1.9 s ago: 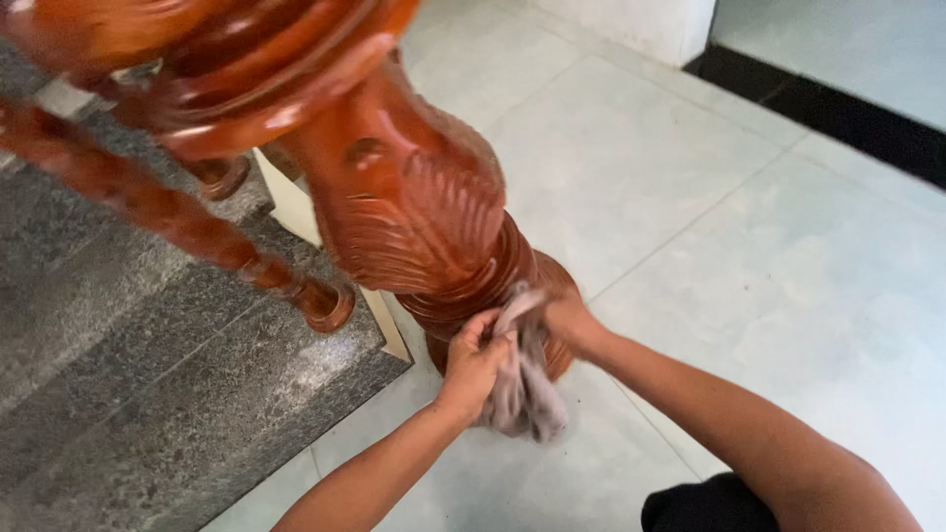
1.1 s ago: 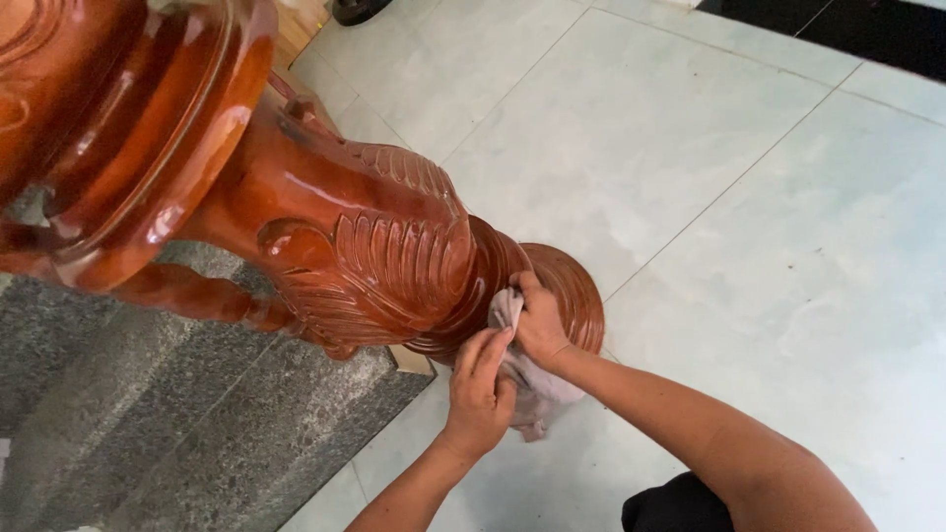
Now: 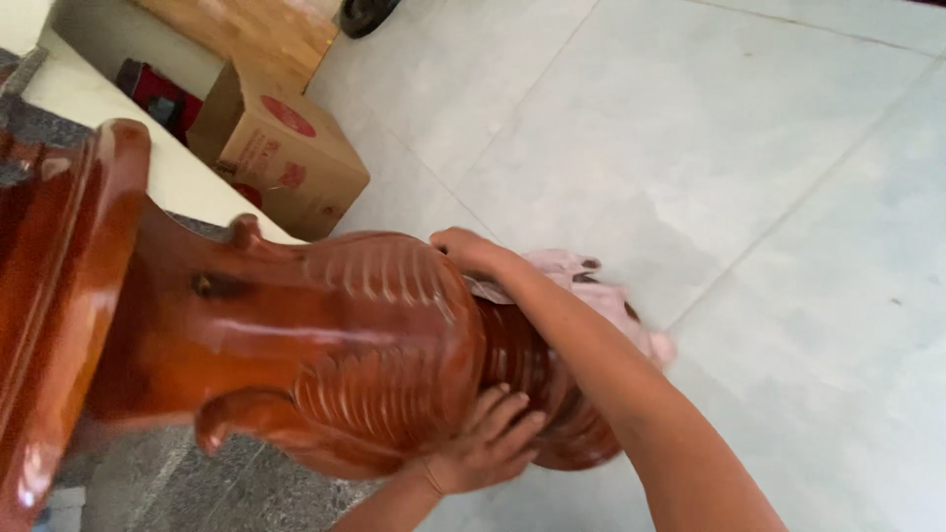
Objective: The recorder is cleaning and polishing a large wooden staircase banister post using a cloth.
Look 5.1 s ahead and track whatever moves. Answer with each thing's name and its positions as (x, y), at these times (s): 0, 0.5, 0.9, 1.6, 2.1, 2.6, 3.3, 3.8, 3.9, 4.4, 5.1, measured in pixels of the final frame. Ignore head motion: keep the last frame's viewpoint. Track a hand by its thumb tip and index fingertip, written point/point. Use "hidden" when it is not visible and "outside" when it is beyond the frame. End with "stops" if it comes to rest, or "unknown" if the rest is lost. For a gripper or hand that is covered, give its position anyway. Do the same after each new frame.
pale pinkish-grey cloth: (584, 293) (538, 252) (545, 279) (596, 363) (593, 377) (536, 381) (512, 356) (519, 368) (524, 352) (507, 315) (533, 330)
left hand: (532, 461)/(536, 421) (524, 437)/(529, 414) (519, 429)/(524, 394) (530, 459)/(532, 420) (527, 450)/(530, 419) (533, 447)/(532, 412) (542, 456)/(536, 422) (346, 420)/(262, 423) (347, 413)/(236, 413) (345, 402)/(255, 400) (286, 393)/(193, 371)
right hand: (427, 262)/(432, 258) (417, 272)/(417, 268) (473, 293)/(453, 262) (496, 339)/(493, 323) (482, 360)/(490, 366) (465, 306)/(461, 297) (446, 263)/(448, 267) (463, 290)/(460, 287) (466, 253)/(460, 248) (444, 254)/(438, 248) (448, 242)/(442, 235)

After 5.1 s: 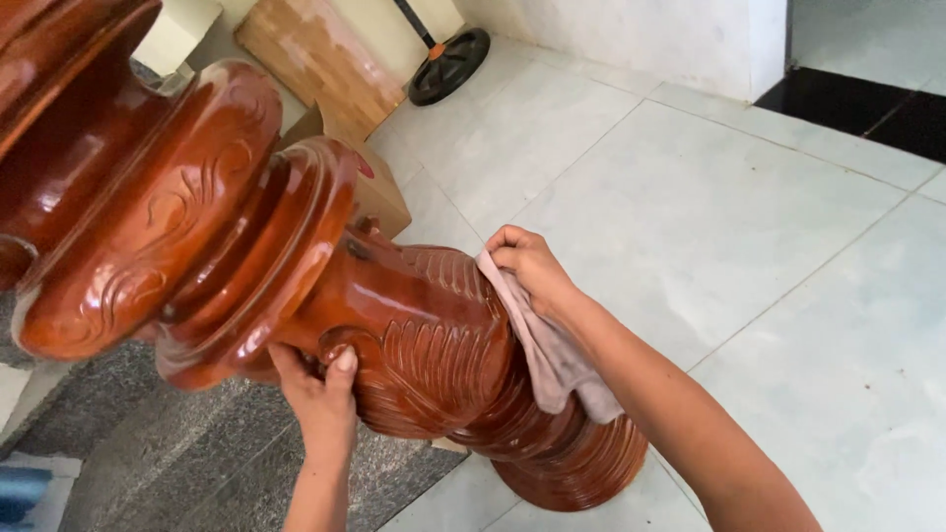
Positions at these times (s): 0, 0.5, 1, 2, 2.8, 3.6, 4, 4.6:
pale pinkish-grey cloth: (550, 349) (535, 369) (516, 381) (508, 360) (492, 400) (462, 409) (453, 399) (431, 446)
left hand: (349, 351)/(267, 321) (361, 373)/(321, 349) (394, 357)/(353, 335) (415, 340)/(393, 325) (382, 344)/(355, 320) (394, 340)/(329, 313) (395, 340)/(338, 314) (382, 341)/(326, 313)
right hand: (490, 259)/(487, 253) (503, 323)/(501, 317) (502, 331)/(500, 330) (489, 310)/(490, 306) (481, 323)/(477, 321) (451, 329)/(451, 323) (448, 338)/(448, 334) (427, 354)/(432, 347)

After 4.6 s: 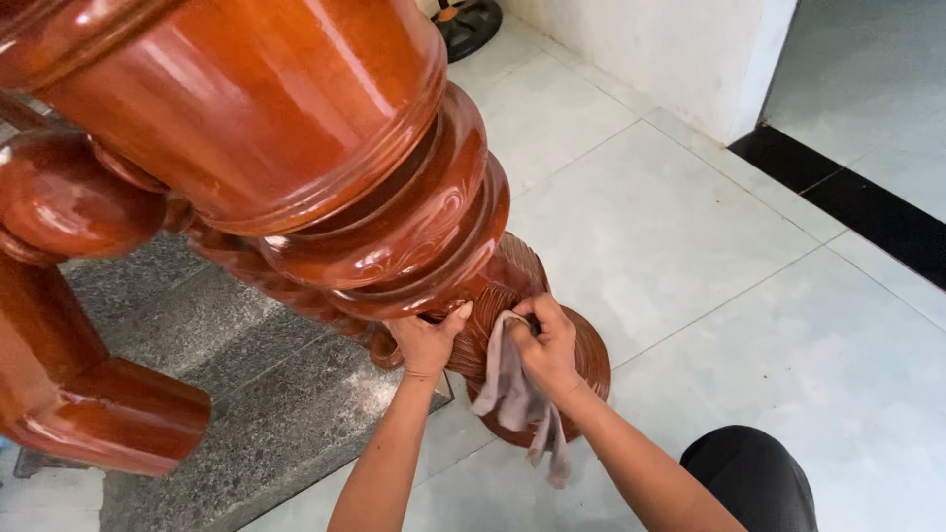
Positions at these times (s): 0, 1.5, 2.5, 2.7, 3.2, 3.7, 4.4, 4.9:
pale pinkish-grey cloth: (514, 390) (515, 380) (516, 374) (510, 370) (524, 372) (551, 362) (552, 361) (528, 381)
left hand: (471, 303)/(417, 273) (476, 302)/(417, 273) (470, 305)/(415, 271) (473, 304)/(417, 270) (471, 298)/(412, 265) (475, 299)/(417, 268) (477, 294)/(427, 267) (481, 294)/(437, 269)
right hand: (513, 319)/(520, 314) (507, 329)/(506, 324) (510, 308)/(505, 309) (501, 298)/(499, 292) (525, 334)/(533, 340) (558, 310)/(560, 310) (560, 316)/(562, 315) (523, 335)/(525, 331)

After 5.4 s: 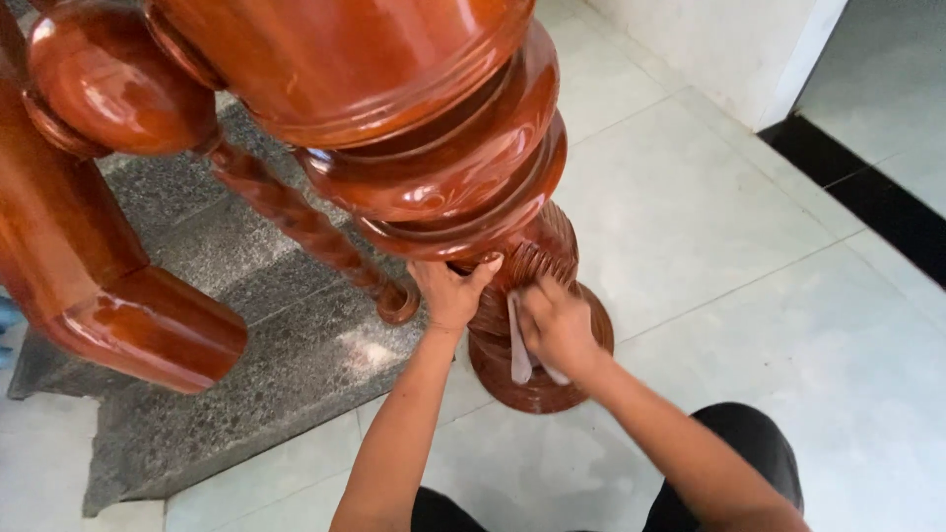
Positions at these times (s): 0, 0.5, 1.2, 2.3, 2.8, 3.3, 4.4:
pale pinkish-grey cloth: (525, 343) (531, 359) (516, 363) (502, 371) (517, 380) (514, 373) (563, 390)
left hand: (500, 260)/(445, 225) (502, 264)/(443, 226) (496, 267)/(444, 228) (496, 265)/(437, 221) (490, 263)/(439, 221) (486, 261)/(432, 215) (471, 263)/(425, 214)
right hand: (523, 302)/(528, 304) (527, 323)/(539, 332) (506, 299)/(507, 295) (516, 334)/(515, 332) (506, 312)/(508, 308) (522, 329)/(525, 326) (559, 335)/(558, 328)

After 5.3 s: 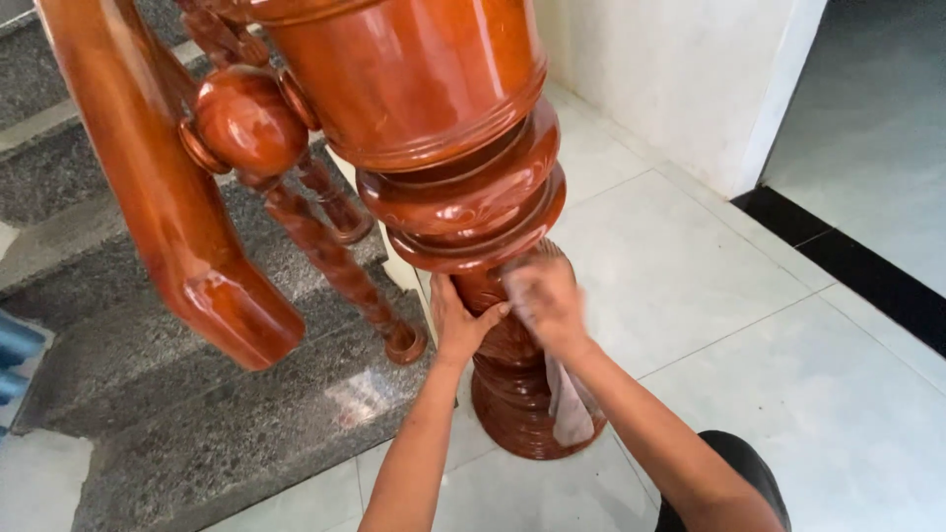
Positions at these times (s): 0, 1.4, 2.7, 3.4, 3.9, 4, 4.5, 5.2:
pale pinkish-grey cloth: (565, 381) (524, 372) (562, 378) (618, 274) (593, 278) (606, 286) (625, 290) (629, 290)
left hand: (512, 302)/(440, 253) (511, 308)/(444, 257) (497, 287)/(455, 254) (505, 282)/(455, 258) (509, 284)/(469, 261) (510, 285)/(468, 262) stops
right hand: (526, 284)/(521, 269) (484, 286)/(479, 278) (525, 329)/(515, 312) (569, 231)/(568, 206) (566, 234)/(555, 214) (570, 241)/(555, 216) (576, 219)/(580, 231) (600, 237)/(588, 240)

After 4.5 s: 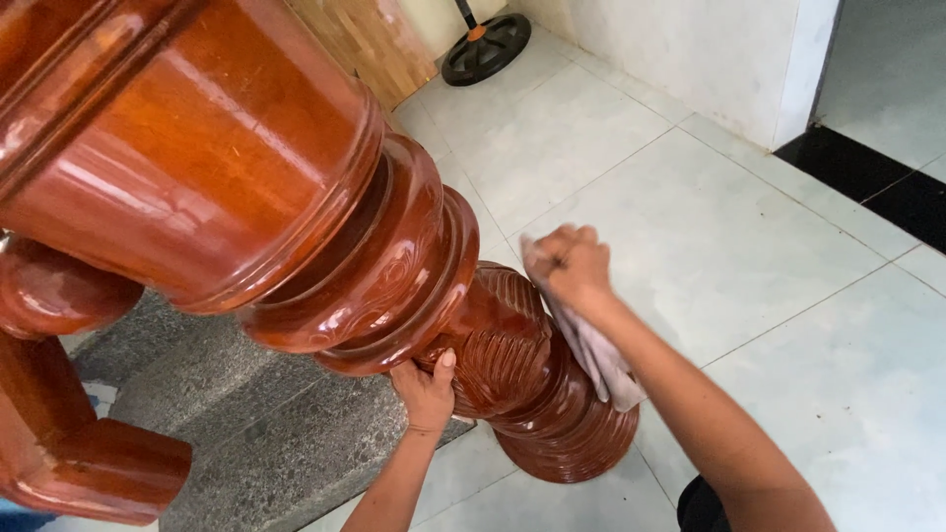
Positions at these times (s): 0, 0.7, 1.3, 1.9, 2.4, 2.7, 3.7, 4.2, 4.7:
pale pinkish-grey cloth: (588, 337) (597, 333) (593, 351) (544, 377) (544, 373) (566, 361) (596, 309) (588, 319) (587, 323)
left hand: (452, 351)/(407, 323) (450, 352)/(399, 324) (446, 350)/(389, 317) (466, 341)/(394, 309) (451, 353)/(379, 316) (462, 349)/(387, 320) (462, 340)/(414, 315) stops
right hand: (524, 256)/(534, 268) (556, 275)/(550, 273) (580, 309)/(569, 307) (530, 301)/(521, 272) (533, 315)/(523, 301) (535, 281)/(534, 275) (547, 318)/(545, 319) (528, 265)/(525, 253) (529, 289)/(530, 285)

